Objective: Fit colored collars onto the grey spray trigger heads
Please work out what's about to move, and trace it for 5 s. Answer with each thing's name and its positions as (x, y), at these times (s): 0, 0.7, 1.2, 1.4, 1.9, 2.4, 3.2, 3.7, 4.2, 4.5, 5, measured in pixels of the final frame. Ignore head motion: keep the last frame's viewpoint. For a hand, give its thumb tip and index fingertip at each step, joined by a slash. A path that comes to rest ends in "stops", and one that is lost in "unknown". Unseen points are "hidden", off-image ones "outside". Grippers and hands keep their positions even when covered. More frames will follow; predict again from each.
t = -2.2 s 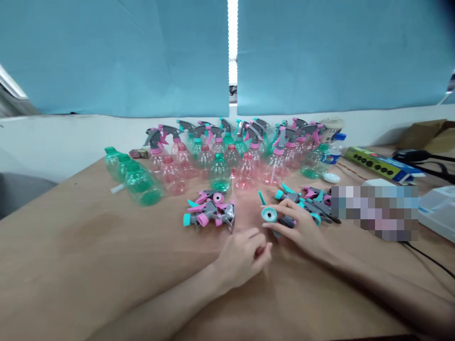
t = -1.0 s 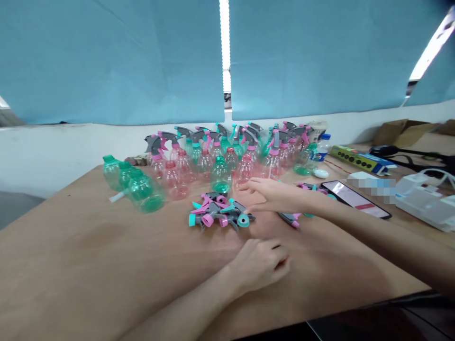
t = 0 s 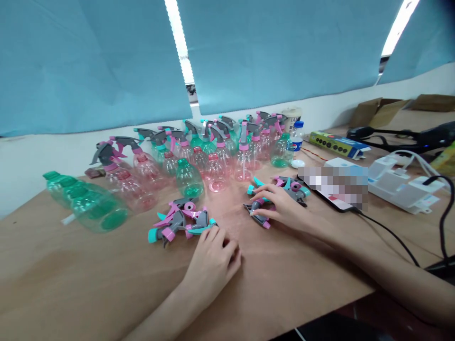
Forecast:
grey spray head with teal collar: (202, 224) (190, 246) (183, 245) stops
grey spray head with pink collar: (258, 215) (258, 215) (258, 215) (259, 215) (247, 220) (244, 222) (245, 220) (245, 212) (246, 214) (249, 215) (253, 211)
small white gasket: hidden hidden hidden hidden hidden hidden hidden (241, 214) (242, 210) (245, 210) (250, 206)
left hand: (235, 250)/(235, 251) (178, 259)/(181, 260) (218, 261)/(226, 262) (236, 242)/(241, 244) (250, 226)/(245, 204) (253, 226)/(245, 210) (254, 227)/(246, 210) (245, 219)/(243, 209) (244, 217)/(238, 205) (246, 219)/(243, 210) (251, 223)/(249, 207)
right hand: (255, 212)/(253, 204) (257, 210)/(257, 209) (247, 212)/(250, 202) (250, 204)/(259, 197) (246, 217)/(244, 212) (247, 210)/(245, 212) (245, 213)/(246, 205) (252, 205)/(252, 199) (252, 212)/(242, 201) (250, 216)/(242, 204) (250, 211)/(242, 199)

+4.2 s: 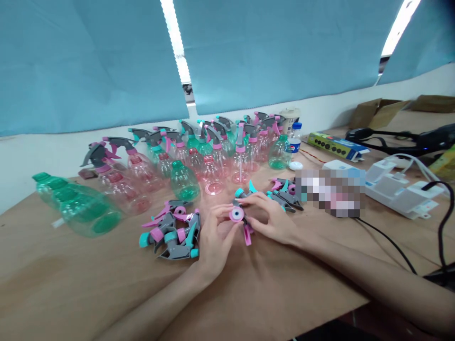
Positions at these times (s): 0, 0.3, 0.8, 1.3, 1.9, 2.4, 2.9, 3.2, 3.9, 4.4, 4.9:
grey spray head with pink collar: (241, 220) (244, 220) (248, 217) (250, 214) (249, 229) (248, 225) (253, 223) (253, 222) (248, 233) stops
small white gasket: (237, 215) (240, 216) (245, 211) (247, 211) (245, 216) (244, 219) (247, 217) (248, 216) (243, 224) (243, 225) (243, 228)
left hand: (239, 222)/(233, 210) (241, 224)/(238, 215) (245, 229)/(244, 212) (243, 227)/(245, 211) (245, 232)/(247, 220) (243, 228)/(245, 218) (247, 229)/(248, 216) (242, 222)/(247, 215) (237, 224)/(241, 225) (237, 225)/(241, 224) (238, 229)/(242, 230)
right hand: (247, 218)/(237, 206) (245, 221)/(237, 209) (245, 216)/(237, 204) (246, 217)/(242, 207) (246, 225)/(240, 216) (247, 223)/(241, 211) (246, 222)/(245, 212) (245, 222)/(244, 210) (239, 234)/(238, 221) (241, 234)/(238, 222) (244, 234)/(240, 224)

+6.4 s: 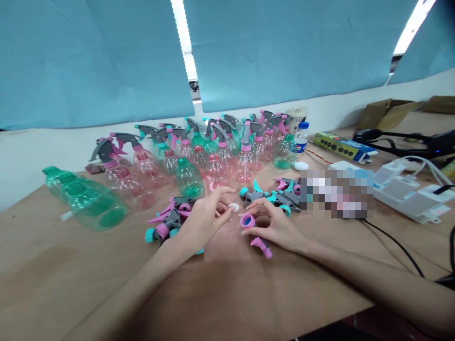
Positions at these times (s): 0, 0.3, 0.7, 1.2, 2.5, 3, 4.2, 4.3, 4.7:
grey spray head with pink collar: (255, 233) (254, 232) (254, 228) (255, 225) (259, 236) (261, 237) (263, 232) stops
small white gasket: (233, 207) (230, 208) (227, 209) (235, 217) (247, 228) (251, 227) (254, 222) stops
left hand: (234, 207)/(236, 199) (236, 213)/(242, 218) (235, 206)/(235, 204) (240, 209)/(246, 217) (249, 220)/(245, 217) (249, 224)/(250, 225) (256, 242)/(259, 232) (254, 237)/(258, 231) (247, 229)/(254, 222)
right hand: (245, 234)/(249, 211) (246, 233)/(248, 213) (245, 228)/(249, 209) (246, 227)/(249, 208) (248, 235)/(249, 216) (247, 240)/(251, 218) (253, 231)/(255, 215) (255, 231)/(258, 214) (255, 232)/(262, 214)

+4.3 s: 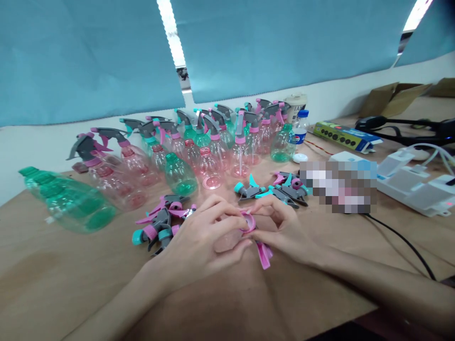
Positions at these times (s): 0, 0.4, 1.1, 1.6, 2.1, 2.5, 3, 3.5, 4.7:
grey spray head with pink collar: (257, 237) (258, 234) (258, 235) (242, 254) (213, 267) (148, 223) (177, 221) (188, 208) (188, 208)
grey spray head with teal collar: (251, 190) (251, 190) (251, 190) (251, 190) (251, 190) (251, 190) (251, 190) (252, 191) (236, 232)
small white gasket: (247, 224) (247, 223) (249, 222) (237, 239) hidden hidden hidden hidden hidden
left hand: (245, 241)/(250, 234) (238, 232)/(245, 224) (242, 235)/(249, 222) (250, 241)/(236, 235) (226, 232)/(230, 220) (171, 198)/(168, 202) (187, 202)/(184, 200) (235, 193)/(246, 189) (225, 243)/(234, 239)
right hand: (246, 234)/(250, 216) (247, 236)/(254, 215) (247, 236)/(253, 211) (240, 247)/(240, 225) (240, 241)/(241, 211) (242, 223)/(239, 219) (239, 224)/(240, 232) (237, 220)/(242, 233) (234, 258)/(229, 234)

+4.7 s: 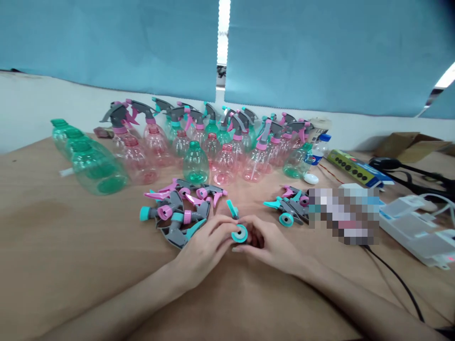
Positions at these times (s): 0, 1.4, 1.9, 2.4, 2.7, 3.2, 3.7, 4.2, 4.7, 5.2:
grey spray head with teal collar: (240, 228) (242, 232) (242, 232) (241, 233) (239, 234) (241, 237) (241, 239) (241, 237) (244, 230) (243, 236)
small white gasket: (240, 234) (242, 236) (242, 238) (241, 238) (239, 240) (239, 244) (238, 243) (237, 242) (236, 242) (239, 238)
left hand: (231, 235)/(241, 234) (236, 247)/(248, 239) (235, 246)/(244, 238) (232, 238)/(242, 238) (232, 239)/(240, 240) (232, 244)/(239, 243) (234, 247)/(239, 250) (234, 242)/(233, 250) (232, 239)/(235, 243) (230, 243)/(245, 242)
right hand: (235, 252)/(234, 229) (238, 248)/(234, 234) (238, 248)/(234, 230) (234, 249)/(232, 232) (234, 251)/(231, 234) (235, 254)/(232, 236) (235, 254)/(232, 239) (233, 252)/(233, 236) (237, 246)/(236, 229) (234, 260)/(234, 235)

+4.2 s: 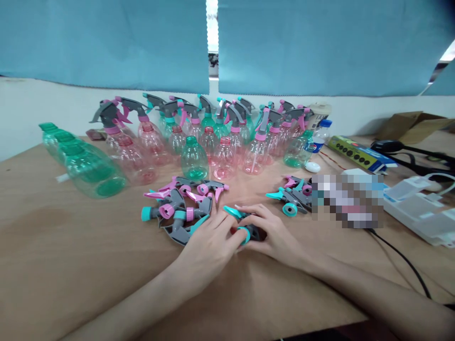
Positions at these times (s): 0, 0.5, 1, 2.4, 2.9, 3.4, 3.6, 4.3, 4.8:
small white gasket: (242, 236) (241, 236) (244, 233) (252, 235) (249, 236) (249, 236) (250, 236) (247, 235) (247, 239)
left hand: (238, 236)/(238, 244) (236, 234)/(240, 238) (235, 238)/(250, 236) (241, 249)/(257, 244) (247, 262)/(255, 248) (253, 263)/(255, 248) (252, 263)/(253, 247) (255, 264)/(254, 246) (247, 255)/(253, 242)
right hand: (239, 246)/(237, 231) (243, 239)/(240, 224) (240, 254)/(238, 229) stops

